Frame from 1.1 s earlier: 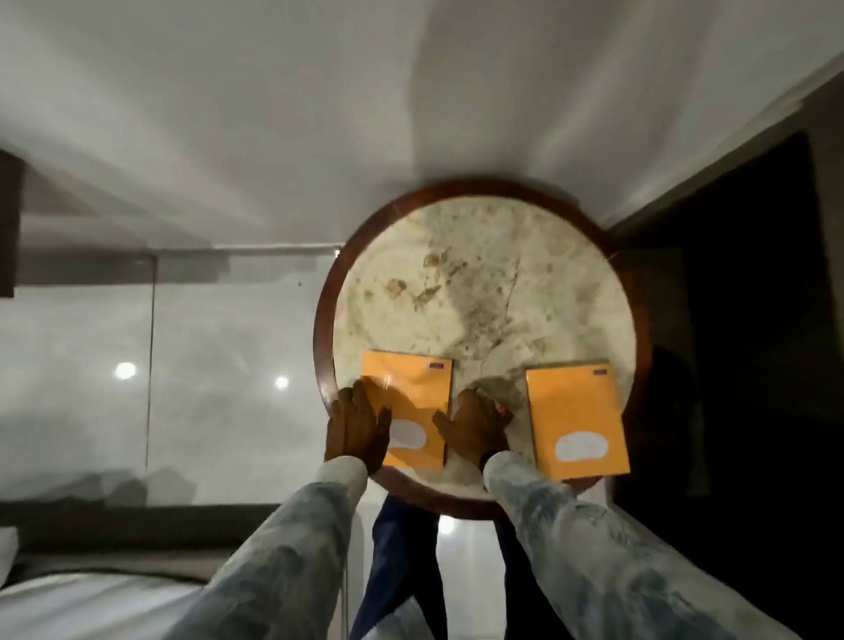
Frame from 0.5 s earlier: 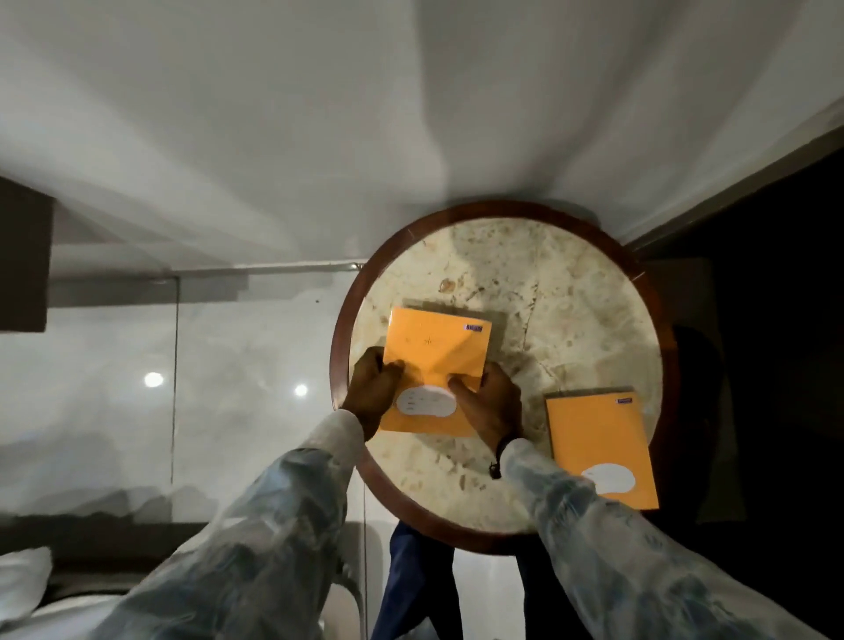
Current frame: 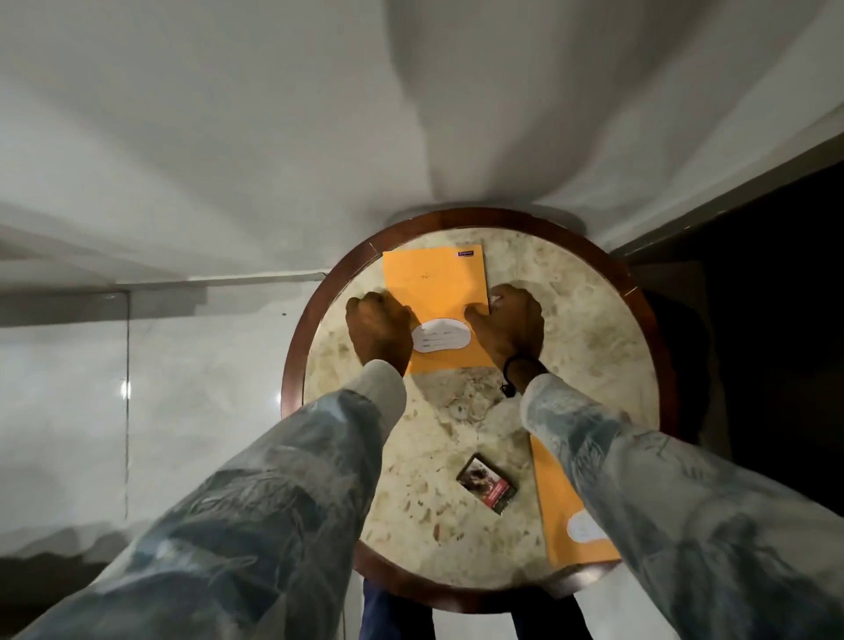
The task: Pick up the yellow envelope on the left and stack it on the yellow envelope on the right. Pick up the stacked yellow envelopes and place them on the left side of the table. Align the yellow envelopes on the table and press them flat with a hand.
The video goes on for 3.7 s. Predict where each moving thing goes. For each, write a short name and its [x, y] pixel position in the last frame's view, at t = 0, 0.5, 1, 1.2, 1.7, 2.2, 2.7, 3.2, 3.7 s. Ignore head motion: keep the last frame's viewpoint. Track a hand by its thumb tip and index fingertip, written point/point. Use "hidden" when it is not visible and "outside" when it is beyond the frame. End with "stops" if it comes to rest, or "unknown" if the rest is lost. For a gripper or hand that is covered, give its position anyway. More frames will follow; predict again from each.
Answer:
yellow envelope with white label: [570, 501] [606, 501] [614, 486] [564, 414] [437, 305] [455, 294] [446, 303] stops
left hand: [394, 299]/[395, 309] [560, 505]/[541, 496] [572, 483]/[563, 479] [513, 419]/[517, 431] [400, 311]/[390, 319] [416, 315]/[400, 300] [410, 324]/[389, 300] [417, 317]/[388, 292] [469, 327]/[446, 279]
right hand: [469, 309]/[483, 311] [606, 484]/[642, 453] [616, 493]/[634, 475] [575, 423]/[584, 430] [466, 316]/[483, 325] [484, 295]/[498, 274] [477, 306]/[483, 298] [483, 317]/[505, 302] [496, 485]/[493, 441]

